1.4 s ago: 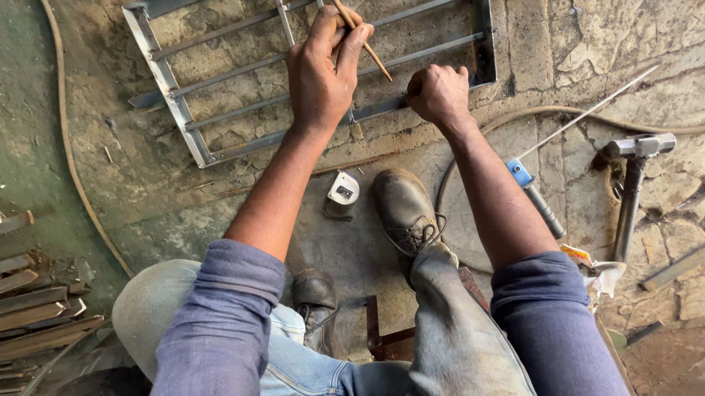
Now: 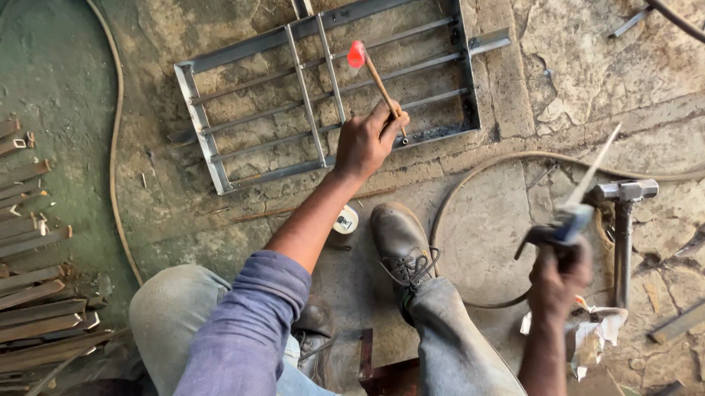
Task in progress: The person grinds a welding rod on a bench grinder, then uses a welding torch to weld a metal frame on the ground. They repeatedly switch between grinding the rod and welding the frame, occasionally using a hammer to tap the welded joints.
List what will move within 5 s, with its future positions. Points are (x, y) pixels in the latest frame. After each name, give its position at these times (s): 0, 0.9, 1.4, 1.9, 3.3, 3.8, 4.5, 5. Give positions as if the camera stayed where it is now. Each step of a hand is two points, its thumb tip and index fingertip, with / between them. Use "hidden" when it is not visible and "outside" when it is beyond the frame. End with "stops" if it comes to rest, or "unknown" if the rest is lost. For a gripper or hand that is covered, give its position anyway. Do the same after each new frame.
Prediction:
wooden pencil with red top: (378, 84) (372, 91) (369, 88) (368, 86) (371, 88) (367, 86) (324, 15) hidden
blue electrode holder with welding rod: (564, 231) (536, 297) (520, 288) (516, 283) (489, 252) (489, 254) (498, 238) (510, 258)
left hand: (406, 118)/(398, 110) (402, 119)/(396, 116) (399, 119)/(395, 116) (401, 120)/(396, 116) (400, 120)/(396, 115) (399, 119)/(395, 114) (340, 41)/(341, 24) outside
right hand: (545, 247)/(561, 234) (476, 309)/(520, 287) (465, 301)/(504, 282) (463, 297)/(500, 276) (450, 273)/(478, 246) (449, 275)/(481, 245) (464, 265)/(489, 243) (481, 300)/(526, 264)

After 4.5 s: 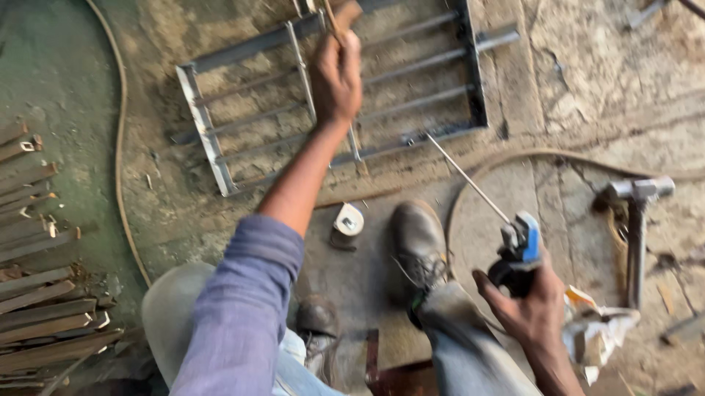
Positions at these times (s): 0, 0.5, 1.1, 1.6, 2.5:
wooden pencil with red top: (332, 18) hidden hidden (356, 84) (376, 87)
blue electrode holder with welding rod: (519, 250) (541, 293) (560, 277) (510, 286) (528, 299)
left hand: (348, 44)/(349, 26) outside outside (346, 22)/(345, 24) (398, 120)/(389, 112)
right hand: (477, 273)/(503, 250) (495, 308)/(541, 271) (508, 290)/(545, 258) (470, 300)/(513, 264) (481, 311)/(525, 276)

